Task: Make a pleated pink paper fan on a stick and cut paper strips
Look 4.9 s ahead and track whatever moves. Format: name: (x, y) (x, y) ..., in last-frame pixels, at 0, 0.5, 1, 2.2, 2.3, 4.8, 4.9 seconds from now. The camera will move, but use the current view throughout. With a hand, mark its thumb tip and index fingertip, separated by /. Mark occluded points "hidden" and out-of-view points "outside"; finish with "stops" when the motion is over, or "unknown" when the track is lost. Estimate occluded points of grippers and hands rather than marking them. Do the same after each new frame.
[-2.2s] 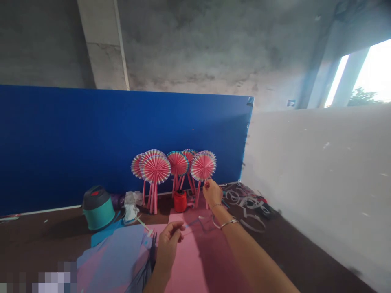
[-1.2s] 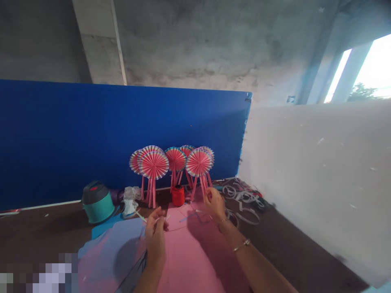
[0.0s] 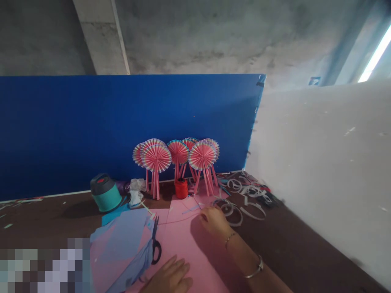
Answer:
pink paper sheet: (195, 248) (196, 243) (195, 231) (195, 236) (194, 237) hidden hidden
left hand: (187, 283)/(190, 282) (179, 274)/(189, 282) (166, 262)/(178, 256) (173, 259)/(179, 246) (172, 261)/(178, 241) (198, 224)/(197, 217) (199, 225)/(198, 222)
right hand: (202, 215)/(201, 219) (204, 212)/(200, 215) (206, 209)/(201, 212) (213, 230)/(219, 232) (214, 236)/(220, 237) unknown

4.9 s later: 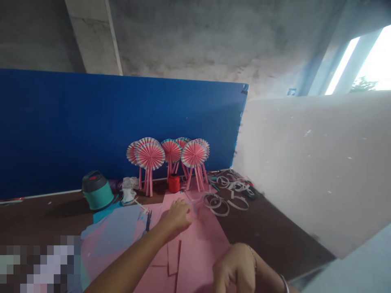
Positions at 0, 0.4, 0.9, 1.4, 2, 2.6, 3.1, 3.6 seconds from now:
pink paper sheet: hidden (201, 264) (206, 271) (207, 254) (187, 179) (180, 226) (180, 225) (179, 212)
left hand: (190, 217)/(190, 214) (199, 220)/(200, 222) (183, 179)/(185, 181) (166, 180)/(170, 181) (166, 164)/(163, 165) (156, 265)/(165, 266) (161, 240)/(157, 246) (162, 205)/(166, 206)

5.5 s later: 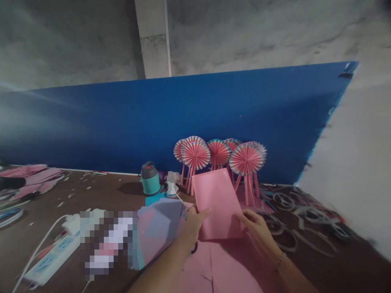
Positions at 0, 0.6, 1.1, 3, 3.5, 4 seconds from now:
pink paper sheet: (218, 205) (213, 206) (212, 206) (220, 222) (223, 240) (229, 242)
right hand: (234, 214)/(236, 219) (231, 216)/(240, 226) (231, 215)/(237, 228) (234, 214)/(239, 225) (234, 218)/(235, 227) (241, 212)/(241, 224)

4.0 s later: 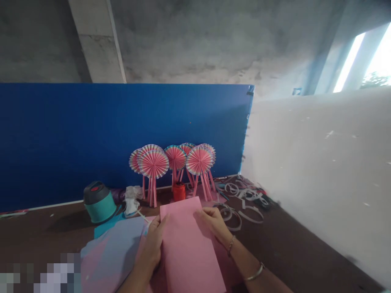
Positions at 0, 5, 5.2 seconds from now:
pink paper sheet: (188, 244) (185, 210) (184, 213)
left hand: (173, 215)/(175, 213) (172, 218)/(171, 223) (169, 215)/(170, 221)

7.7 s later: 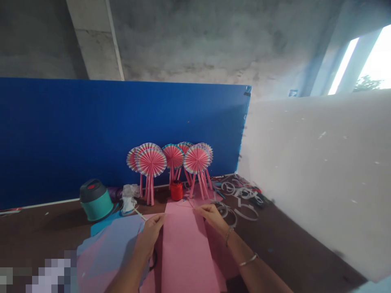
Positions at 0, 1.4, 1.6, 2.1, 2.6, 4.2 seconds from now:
pink paper sheet: (185, 247) (188, 244) (190, 241) (188, 227) (185, 219) (181, 196)
right hand: (194, 208)/(196, 218) (194, 208)/(202, 217) (196, 206)/(204, 216) (196, 206)/(204, 216) (196, 206)/(204, 216) (200, 201)/(202, 212)

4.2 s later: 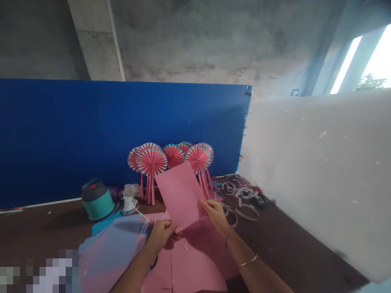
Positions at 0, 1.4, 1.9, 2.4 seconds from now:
pink paper sheet: (182, 196) (176, 195) (192, 206) (184, 202)
right hand: (200, 201)/(203, 212) (193, 215)/(197, 220) (182, 221)/(184, 230) (197, 212)/(200, 218)

